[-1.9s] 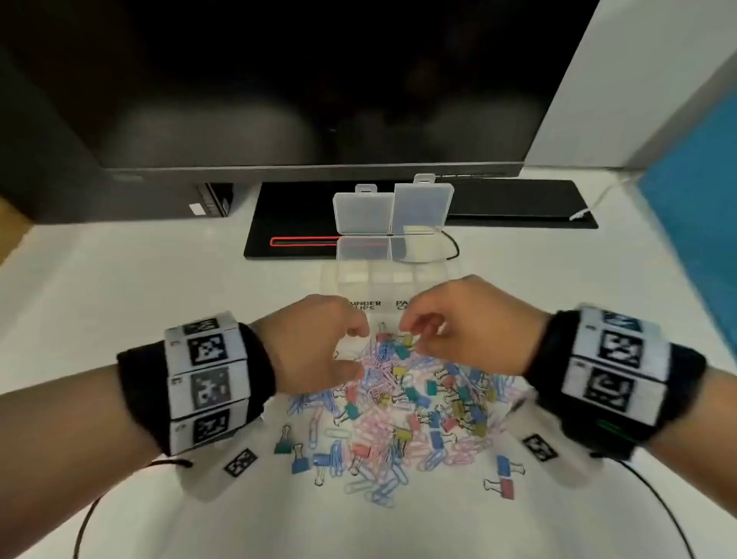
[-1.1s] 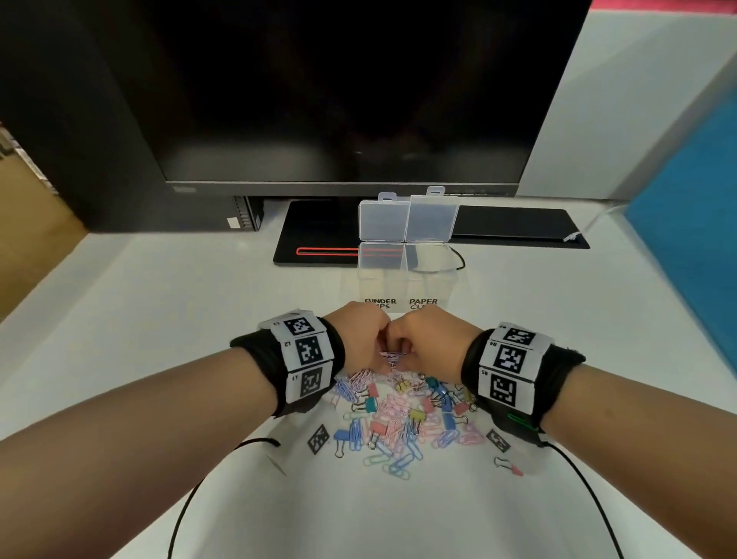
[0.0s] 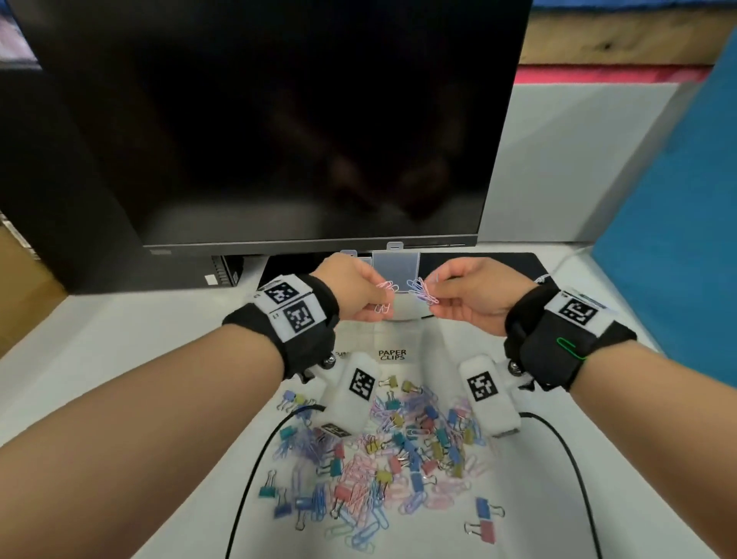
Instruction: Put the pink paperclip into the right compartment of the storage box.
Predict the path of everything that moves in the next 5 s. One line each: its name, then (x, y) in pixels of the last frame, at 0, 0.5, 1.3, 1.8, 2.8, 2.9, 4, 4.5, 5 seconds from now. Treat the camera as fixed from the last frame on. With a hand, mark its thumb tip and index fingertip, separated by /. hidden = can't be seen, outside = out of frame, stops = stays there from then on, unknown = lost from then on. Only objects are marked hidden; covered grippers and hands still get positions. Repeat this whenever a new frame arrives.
bunch of blue and pink paperclips: (421, 290) (396, 335) (396, 335) (396, 335) (396, 335) (396, 335) hidden hidden hidden
small bunch of pastel paperclips: hidden hidden hidden hidden (356, 413) (351, 406) hidden (395, 318) hidden
bunch of pink paperclips: hidden hidden hidden hidden (383, 411) (393, 397) hidden hidden hidden
left hand: (393, 297)/(393, 297) (383, 299)/(392, 295) (350, 431)/(343, 399) (360, 450)/(357, 405) (367, 418)/(366, 410) (364, 416)/(360, 411) (383, 296)/(385, 309) (395, 322)/(410, 316) (372, 355)/(370, 353)
right hand: (426, 290)/(429, 286) (406, 304)/(403, 303) (409, 391)/(392, 393) (376, 433)/(363, 408) (386, 415)/(381, 415) (392, 411)/(389, 407) (418, 319)/(406, 317) (426, 374)/(428, 360) (413, 308)/(435, 325)

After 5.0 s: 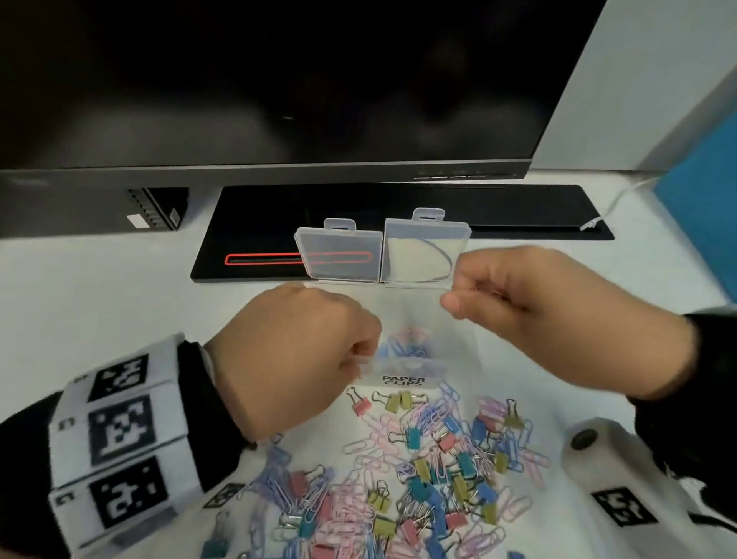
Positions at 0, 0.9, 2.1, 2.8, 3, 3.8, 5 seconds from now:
left hand: (367, 356)/(364, 355) (323, 412)/(345, 414) (412, 390)/(420, 373) (425, 429)/(458, 403) (435, 434)/(455, 410) (402, 430)/(413, 410) outside/(325, 542)
right hand: (438, 293)/(470, 318) (422, 296)/(391, 309) (522, 424)/(506, 409) (496, 443)/(473, 405) (490, 470)/(476, 418) (494, 435)/(498, 438) (379, 533)/(389, 529)

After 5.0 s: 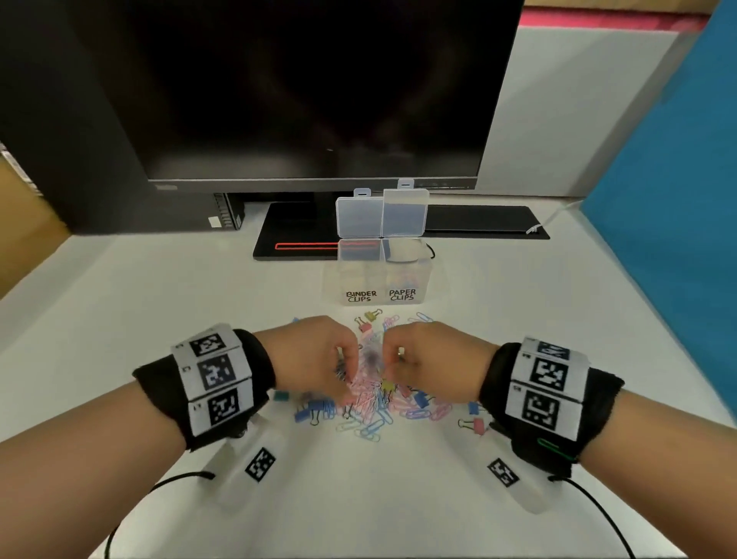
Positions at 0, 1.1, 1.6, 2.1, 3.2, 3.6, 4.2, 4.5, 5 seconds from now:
pink paperclips: hidden hidden (358, 334) (378, 314) hidden hidden (401, 247) (411, 261) hidden
bunch of pink and blue paperclips: hidden hidden (435, 333) (446, 272) hidden hidden hidden hidden hidden
left hand: (361, 396)/(353, 379) (368, 347)/(355, 355) (368, 326)/(364, 332) (384, 312)/(384, 307) (410, 227)/(411, 243) (415, 224)/(418, 248) (402, 246)/(418, 248) (410, 242)/(424, 243) (358, 306)/(365, 308)
right hand: (386, 366)/(392, 370) (394, 334)/(410, 347) (424, 324)/(429, 324) (433, 257)/(419, 265) (430, 269)/(423, 278) (428, 271)/(421, 280) (431, 272)/(420, 280) (430, 272)/(419, 277) (427, 262)/(418, 268)

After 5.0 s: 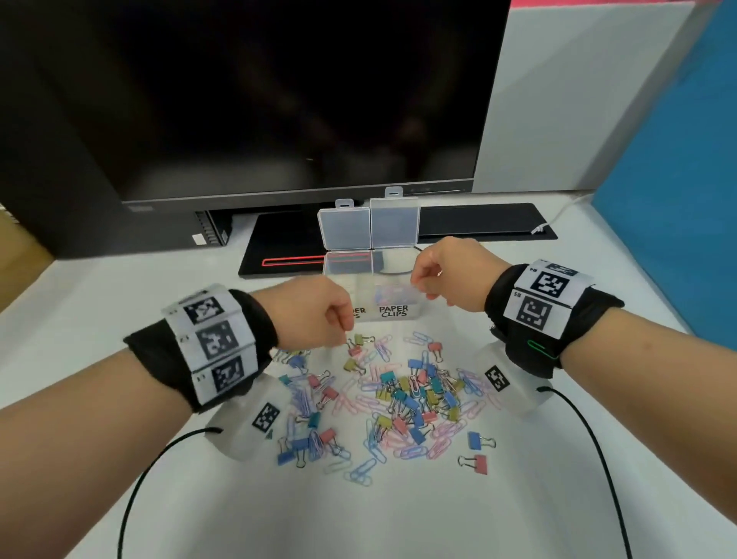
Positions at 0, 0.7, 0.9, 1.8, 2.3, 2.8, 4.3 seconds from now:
pink paperclips: hidden hidden hidden (358, 357) (324, 354) hidden (385, 289)
light blue paperclip: hidden hidden hidden hidden (468, 316) (485, 326) (485, 326)
left hand: (344, 332)/(352, 333) (373, 382)/(387, 354) (375, 390)/(377, 357) (353, 363)/(359, 353) (335, 349)/(337, 350) (357, 327)/(342, 348) (399, 276)/(388, 283)
right hand: (419, 278)/(410, 284) (381, 356)/(395, 351) (374, 359)/(378, 349) (386, 357)/(379, 362) (462, 336)/(462, 329) (472, 365)/(495, 369) (450, 294)/(462, 302)

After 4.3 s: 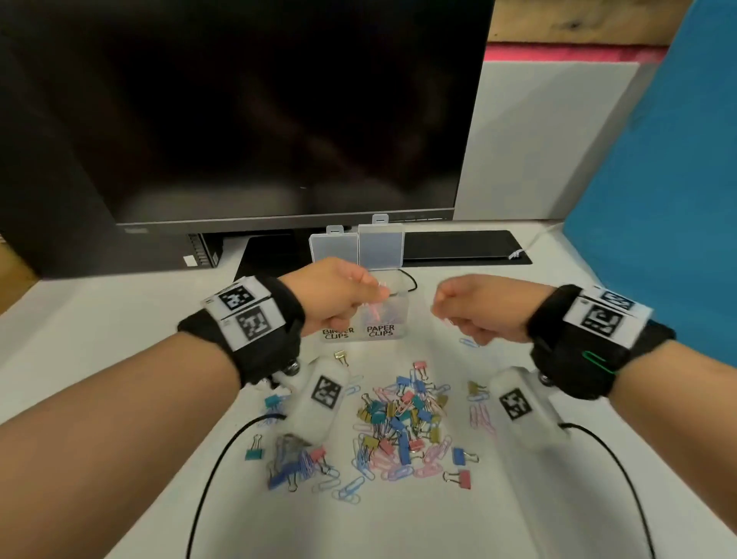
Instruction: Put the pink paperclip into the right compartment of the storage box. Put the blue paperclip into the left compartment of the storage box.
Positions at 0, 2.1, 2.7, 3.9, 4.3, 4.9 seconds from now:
left hand: (387, 297)/(376, 303) (390, 273)/(385, 286) (349, 479)/(346, 454) (371, 465)/(363, 459) (285, 377)/(297, 375) (268, 420)/(304, 405)
right hand: (434, 314)/(445, 321) (469, 329)/(465, 334) (453, 380)/(449, 384) (382, 439)/(388, 439) (432, 373)/(420, 367) (340, 399)/(337, 399)

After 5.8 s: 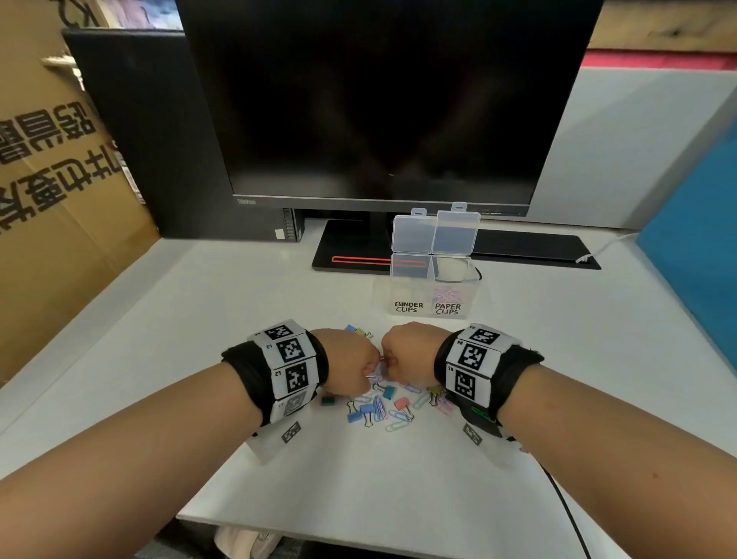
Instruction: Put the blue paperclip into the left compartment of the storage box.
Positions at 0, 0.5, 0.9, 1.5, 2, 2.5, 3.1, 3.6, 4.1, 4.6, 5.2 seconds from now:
bunch of blue paperclips: (356, 349) (353, 339) (351, 340) (349, 342) (365, 361) (381, 381) hidden hidden (380, 338) (412, 277) (442, 254)
small bunch of pink and blue paperclips: hidden hidden (476, 343) (481, 350) (493, 351) (504, 351) hidden hidden hidden (508, 280) hidden
pink binder clip: hidden (440, 344) (461, 342) hidden hidden hidden hidden hidden hidden hidden hidden
left hand: (365, 377)/(359, 377) (359, 339)/(357, 331) (379, 342)/(379, 324) (369, 334)/(374, 339) (382, 358)/(373, 380) (387, 407)/(392, 392) (395, 396)/(387, 392) (399, 360)/(388, 372) (381, 337)/(384, 336) (420, 272)/(426, 275) (447, 223)/(464, 253)
right hand: (387, 369)/(402, 371) (432, 334)/(437, 335) (455, 333)/(457, 328) (458, 334)/(463, 334) (474, 350)/(468, 351) (495, 338)/(489, 344) (541, 355)/(535, 363) (517, 383)/(541, 394) (514, 383)/(531, 406) (493, 277)/(496, 278) (470, 255)/(463, 258)

